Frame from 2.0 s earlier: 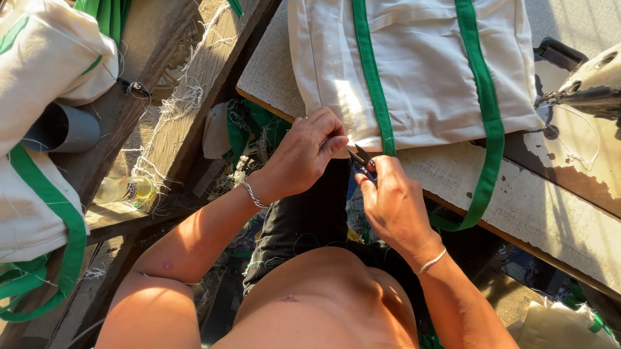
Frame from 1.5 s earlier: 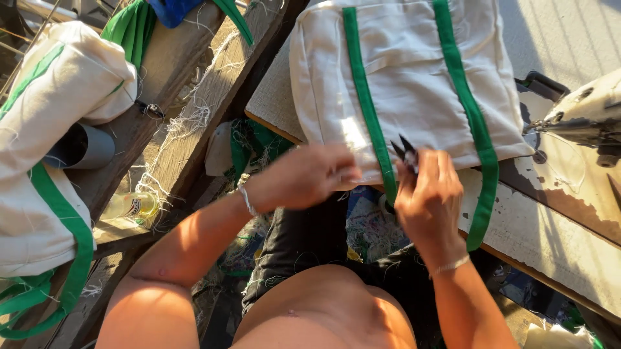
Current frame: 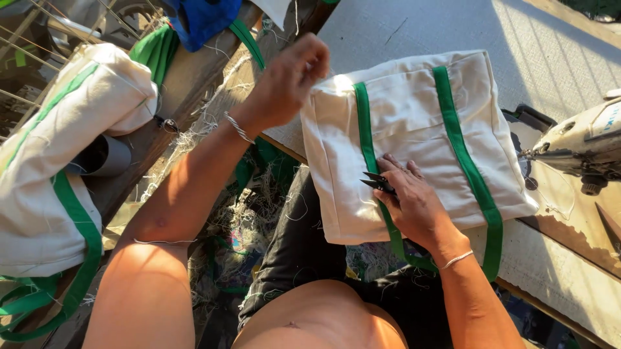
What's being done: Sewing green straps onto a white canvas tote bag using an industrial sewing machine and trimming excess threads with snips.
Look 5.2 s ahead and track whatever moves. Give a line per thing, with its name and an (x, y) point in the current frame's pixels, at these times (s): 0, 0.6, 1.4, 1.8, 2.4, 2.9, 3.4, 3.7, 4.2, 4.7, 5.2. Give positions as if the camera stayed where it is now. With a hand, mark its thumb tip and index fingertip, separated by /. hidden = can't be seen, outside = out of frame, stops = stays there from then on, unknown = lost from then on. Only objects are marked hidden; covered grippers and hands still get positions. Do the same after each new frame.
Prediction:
white canvas tote bag with green straps: (412, 145) (415, 149) (415, 151) (419, 159) (417, 160) (398, 179) (376, 180) stops
small black thread snips: (379, 183) (380, 184) (367, 170) (368, 187) (366, 182) (419, 207) (445, 193) (483, 187) (447, 178) (461, 174) (456, 180)
left hand: (329, 77)/(331, 63) (356, 81)/(351, 87) (323, 42)/(319, 48) (351, 106)/(355, 89) (315, 21)/(297, 43) (444, 140)/(440, 136) (450, 122)/(444, 129) (441, 159)/(442, 149) (450, 146)/(440, 144) (443, 147)/(430, 148) (409, 100)/(405, 111)
right hand: (378, 193)/(377, 176) (377, 191)/(379, 171) (372, 181)/(373, 168) (365, 196)/(372, 186) (373, 190)/(374, 176) (435, 212)/(431, 202) (428, 204)/(440, 198) (464, 181)/(467, 185) (432, 181)/(442, 180) (448, 176)/(453, 177) (441, 184)/(452, 183)

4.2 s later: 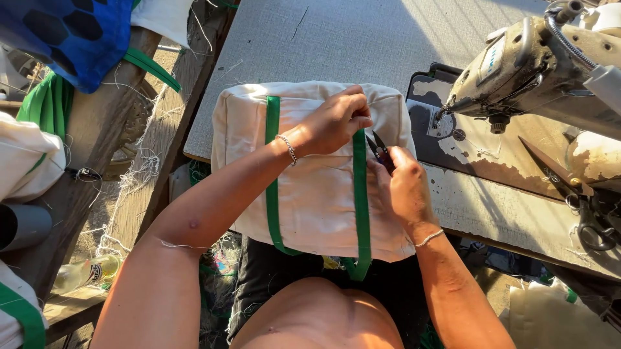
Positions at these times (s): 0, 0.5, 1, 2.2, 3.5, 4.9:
white canvas tote bag with green straps: (314, 173) (315, 171) (314, 171) (313, 150) (300, 103) (351, 62)
small black thread snips: (380, 152) (391, 145) (389, 151) (400, 78) (335, 177) (352, 74)
left hand: (373, 121)/(363, 122) (362, 125)/(351, 129) (317, 89)/(318, 99) (253, 78)/(234, 77) (283, 201)/(279, 205) (327, 29)/(332, 44)
right hand: (367, 159)/(377, 155) (379, 150)/(385, 149) (377, 159)/(387, 155) (393, 82)/(400, 93) (325, 175)/(322, 166) (333, 87)/(359, 96)

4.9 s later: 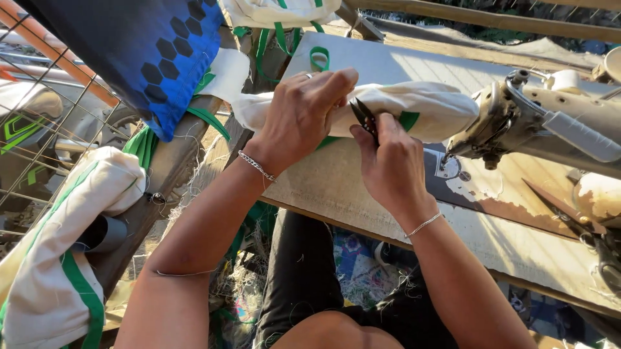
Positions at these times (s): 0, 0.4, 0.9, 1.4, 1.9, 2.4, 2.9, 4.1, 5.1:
white canvas tote bag with green straps: (364, 109) (354, 136) (338, 129) (338, 126) (338, 129) (333, 130) (350, 136) (334, 151) (333, 153)
small black thread snips: (366, 118) (380, 147) (360, 185) (334, 167) (322, 178) (355, 176) (368, 196) (352, 205) (270, 143)
left hand: (347, 88)/(351, 96) (329, 94)/(336, 96) (291, 140)/(293, 140) (277, 163)/(279, 163) (285, 175)/(289, 177) (248, 225)/(253, 216) (253, 152)/(252, 162) (246, 143)/(238, 152) (251, 151)/(257, 153)
right hand: (353, 127)/(372, 134) (359, 153)/(377, 151) (351, 190)/(360, 191) (323, 174)/(332, 177) (319, 186)/(325, 187) (340, 182)/(356, 180) (365, 206)/(358, 190) (334, 209)/(331, 203) (273, 148)/(275, 145)

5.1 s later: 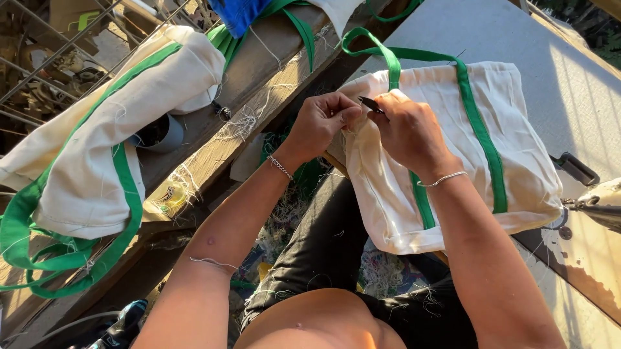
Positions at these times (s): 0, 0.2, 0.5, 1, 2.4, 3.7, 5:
white canvas tote bag with green straps: (451, 153) (445, 153) (446, 153) (435, 146) (427, 143) (433, 140) (427, 140)
small black thread snips: (374, 106) (385, 120) (384, 132) (373, 145) (384, 187) (370, 192) (428, 220)
left hand: (356, 110)/(360, 114) (343, 121)/(348, 118) (355, 139)/(354, 133) (324, 143)/(328, 151) (350, 182)/(350, 168) (345, 191)/(349, 192) (336, 187)/(334, 185)
right hand: (374, 112)/(379, 110) (383, 123)/(385, 120) (377, 136)/(383, 128) (366, 150)/(374, 139) (376, 191)/(381, 178) (370, 198)/(378, 185) (416, 219)/(424, 206)

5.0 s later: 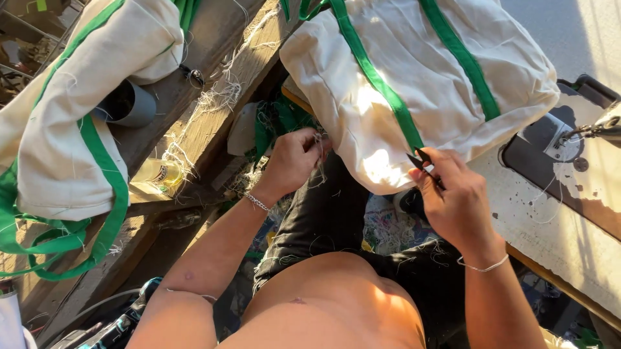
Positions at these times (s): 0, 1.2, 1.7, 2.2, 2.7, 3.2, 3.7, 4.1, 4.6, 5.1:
white canvas tote bag with green straps: (417, 78) (423, 81) (424, 80) (427, 80) (428, 84) (431, 82) (433, 81) (429, 84) (425, 86) (419, 90)
small black thread snips: (425, 167) (424, 168) (425, 164) (434, 163) (436, 166) (437, 164) (421, 167) (417, 175) (443, 159) (411, 178)
left hand: (326, 144)/(324, 143) (306, 146)/(308, 116) (270, 175)/(276, 162) (391, 167)/(383, 171) (389, 162)/(388, 158) (389, 164)/(397, 172) (398, 167)/(403, 173) (392, 164)/(397, 171) (390, 221)/(383, 219) (381, 175)/(375, 176)
right hand: (412, 168)/(419, 152) (412, 164)/(417, 151) (412, 165)/(420, 154) (424, 163)/(435, 154) (420, 167)/(434, 157) (425, 163)/(437, 154) (418, 173)/(426, 159) (410, 180)/(418, 164) (430, 160)/(445, 145) (400, 181)/(413, 167)

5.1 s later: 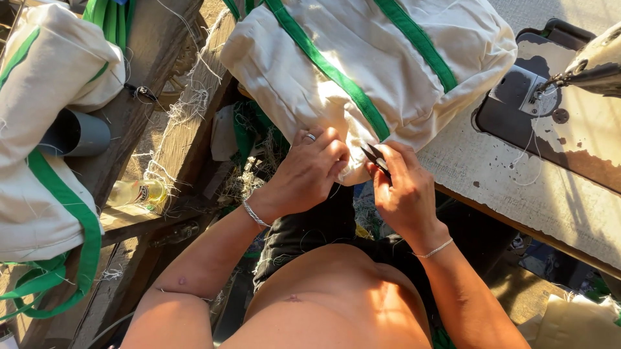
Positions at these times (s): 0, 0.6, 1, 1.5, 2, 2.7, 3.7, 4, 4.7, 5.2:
white canvas tote bag with green straps: (369, 66) (373, 61) (368, 59) (371, 66) (362, 52) (365, 47) (332, 81) (456, 45) (396, 71) outside
small black thread snips: (377, 160) (353, 168) (340, 133) (371, 156) hidden hidden hidden hidden (380, 95) hidden
left hand: (345, 162)/(340, 164) (259, 164)/(272, 177) (351, 249)/(349, 253) (319, 160)/(319, 150) (356, 175)/(359, 158) (252, 32)/(242, 29) (172, 55)/(145, 10) outside outside (329, 73)/(324, 74)
right hand: (368, 164)/(378, 148) (349, 169)/(353, 151) (344, 140)/(343, 122) (361, 148)/(363, 148) (466, 128)/(460, 134) (376, 161)/(363, 148) (428, 179)/(415, 173) outside (384, 106)/(378, 66) (391, 30)/(386, 4)

